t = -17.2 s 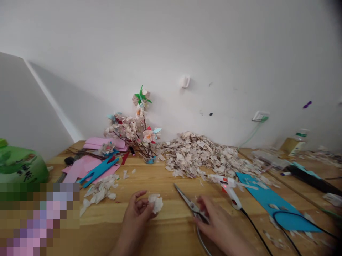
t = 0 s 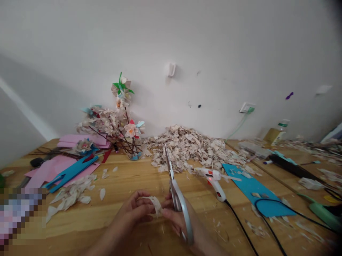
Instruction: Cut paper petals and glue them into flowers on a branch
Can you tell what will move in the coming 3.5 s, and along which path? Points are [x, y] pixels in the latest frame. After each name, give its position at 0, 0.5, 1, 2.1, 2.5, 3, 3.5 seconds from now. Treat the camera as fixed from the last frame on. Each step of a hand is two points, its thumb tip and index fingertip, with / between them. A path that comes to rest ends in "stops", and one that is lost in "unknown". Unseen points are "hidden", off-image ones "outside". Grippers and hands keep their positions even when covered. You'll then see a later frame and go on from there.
large silver scissors: [175, 191] [178, 188] [179, 187] [188, 184] [184, 183] [176, 185] [171, 190]
cut off-white paper petal: [156, 205] [157, 206] [158, 210] [170, 242] stops
crumpled pale paper piece: hidden hidden hidden [167, 199] [162, 202] [157, 204] [157, 207]
left hand: [154, 204]/[148, 196] [153, 206]/[145, 197] [157, 212]/[147, 204] [158, 193]/[164, 184] [164, 205]/[174, 194] [156, 206]/[155, 188] [155, 200]/[150, 184]
right hand: [161, 210]/[167, 199] [163, 206]/[169, 195] [163, 205]/[171, 195] [177, 185]/[182, 185] [176, 188]/[181, 185] [166, 196]/[170, 191] [164, 201]/[169, 191]

